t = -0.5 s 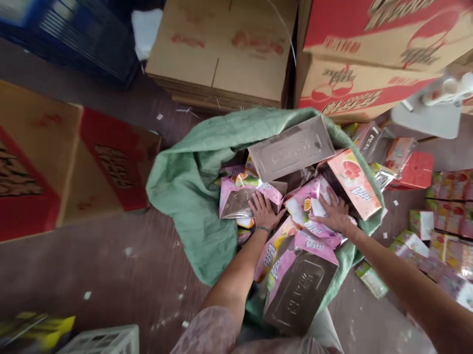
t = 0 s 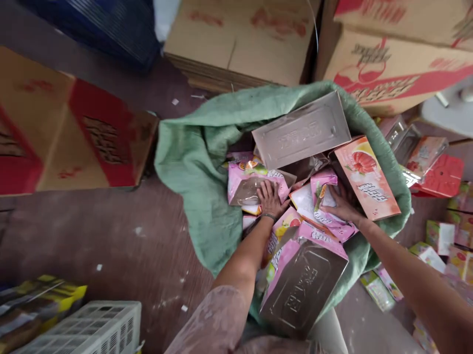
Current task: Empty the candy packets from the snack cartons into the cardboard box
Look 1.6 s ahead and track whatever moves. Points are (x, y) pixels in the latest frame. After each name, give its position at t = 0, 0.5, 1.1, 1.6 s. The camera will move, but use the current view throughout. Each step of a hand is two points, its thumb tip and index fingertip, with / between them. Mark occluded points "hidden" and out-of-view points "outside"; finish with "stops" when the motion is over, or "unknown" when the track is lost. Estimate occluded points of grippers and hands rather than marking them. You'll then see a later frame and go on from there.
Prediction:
pink snack carton with clear tray: (257, 185) (243, 191) stops
pink and white snack carton: (325, 205) (353, 207) stops
pink snack carton with clear tray: (303, 280) (303, 280) (278, 255) (312, 296)
left hand: (287, 198)/(273, 181) (251, 243)/(245, 207) (279, 292)/(276, 258) (303, 352)/(262, 314)
right hand: (317, 204)/(324, 181) (335, 309)/(331, 253) (279, 278)/(294, 236) outside

